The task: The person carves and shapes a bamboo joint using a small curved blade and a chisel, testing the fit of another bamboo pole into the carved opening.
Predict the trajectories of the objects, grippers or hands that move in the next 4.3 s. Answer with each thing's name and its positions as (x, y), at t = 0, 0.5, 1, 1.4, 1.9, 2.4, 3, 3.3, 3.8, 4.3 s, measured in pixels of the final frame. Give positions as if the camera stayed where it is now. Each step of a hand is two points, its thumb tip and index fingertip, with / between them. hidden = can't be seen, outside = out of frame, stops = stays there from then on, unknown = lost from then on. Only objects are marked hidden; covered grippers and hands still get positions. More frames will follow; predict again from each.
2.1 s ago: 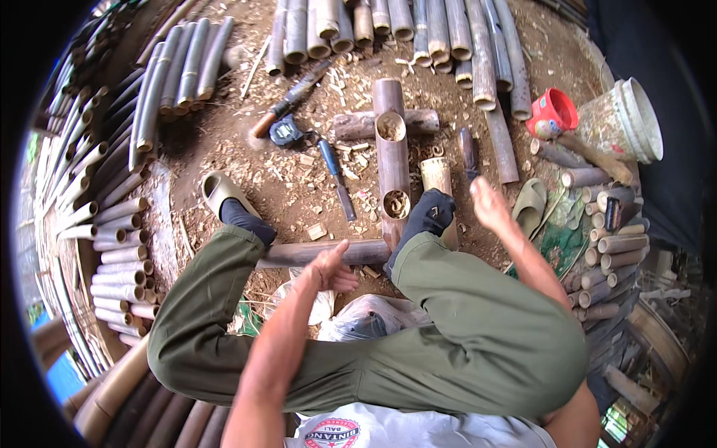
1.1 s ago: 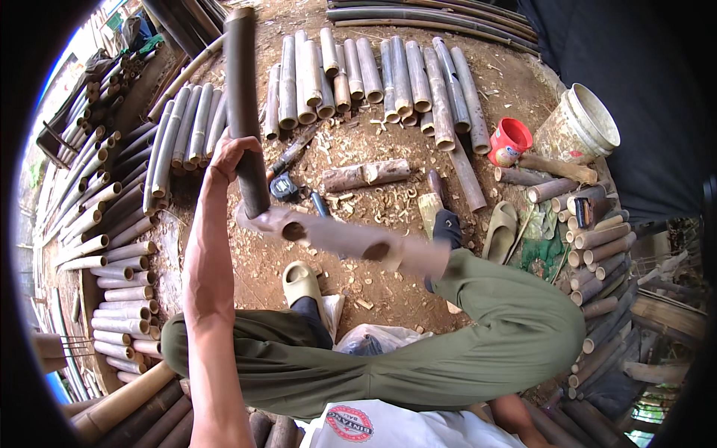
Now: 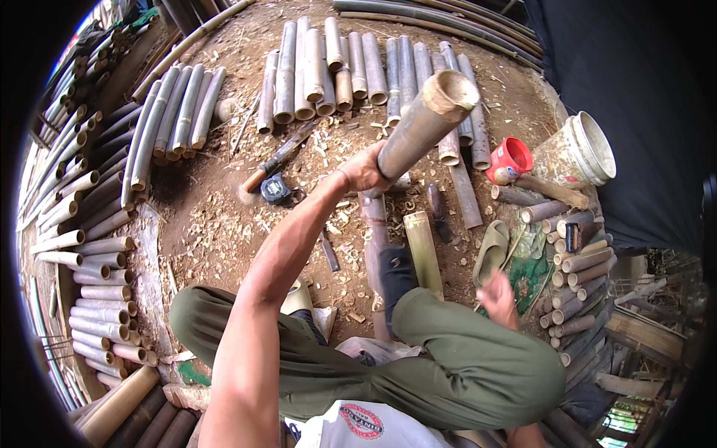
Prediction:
bamboo tube with carved holes: (378, 246) (378, 246) (378, 246) (378, 246) (378, 246) (373, 240) (485, 181) (633, 173) (628, 141) (636, 135)
dark gray bamboo pole: (412, 137) (432, 170) (427, 185) (470, 188) (462, 180) (473, 109) stops
left hand: (394, 187)/(404, 148) (429, 187)/(413, 145) (426, 187)/(415, 150) (452, 179)/(445, 145) (434, 183)/(405, 178) (388, 240)/(357, 232) (509, 209)/(540, 169) (472, 183)/(474, 158) (377, 207)/(369, 193) (373, 230)/(363, 219)
right hand: (479, 292)/(491, 270) (409, 151)/(435, 109) (418, 186)/(425, 119) (520, 181)/(519, 113) (447, 223)/(457, 217) (430, 217)/(440, 196) (532, 213)/(512, 195) (656, 189)/(652, 196) (631, 124)/(645, 145) (629, 125)/(648, 138)

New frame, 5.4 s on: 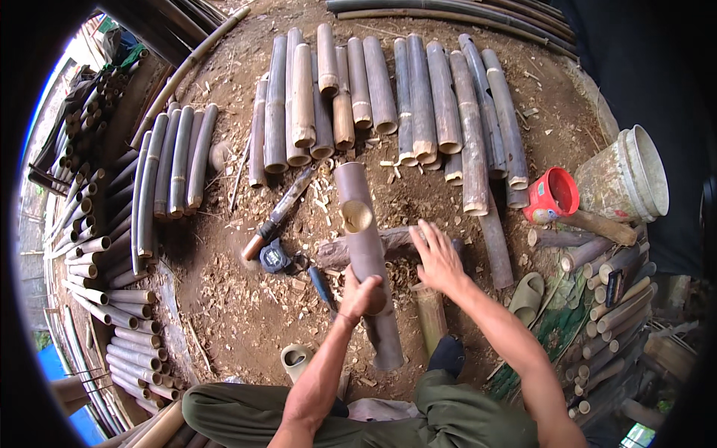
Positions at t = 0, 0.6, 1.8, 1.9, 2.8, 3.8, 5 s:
bamboo tube with carved holes: (369, 263) (373, 276) (373, 283) (372, 275) stops
mottled purplish-brown bamboo pole: (259, 132) (259, 132) (259, 132) (259, 132) (259, 132) (254, 181) (314, 289)
machete with wooden handle: (278, 214) (278, 214) (287, 209) (289, 210) (329, 213) (397, 214) (389, 217)
left hand: (378, 275)/(360, 262) (398, 299)/(363, 287) (280, 235)/(263, 230) (276, 240)/(262, 238) (336, 258)/(329, 255) (275, 203)/(289, 207) (330, 320)/(328, 275)
right hand: (422, 262)/(413, 228) (421, 274)/(414, 245) (401, 317)/(406, 294) (382, 288)/(389, 263) (404, 191)/(412, 185) (411, 240)/(421, 212) (414, 289)/(407, 254)

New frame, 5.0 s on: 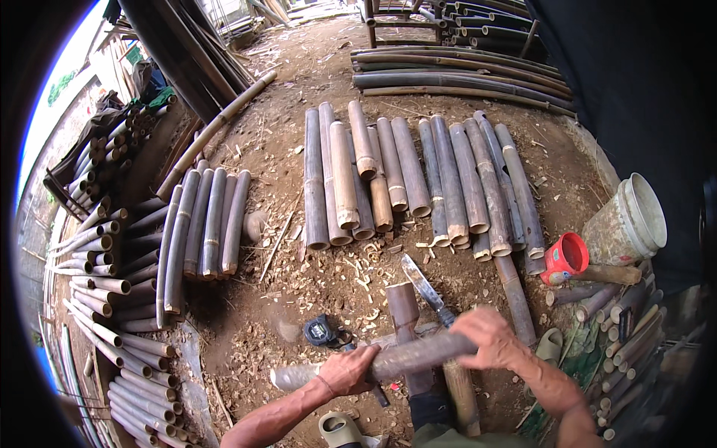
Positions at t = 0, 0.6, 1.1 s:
mottled purplish-brown bamboo pole: (375, 363) (305, 332) (280, 304)
left hand: (378, 389)/(374, 349) (313, 315)/(299, 316) (289, 313)/(268, 308)
right hand: (459, 356)/(455, 327) (450, 307)/(451, 289) (400, 235)/(396, 210)

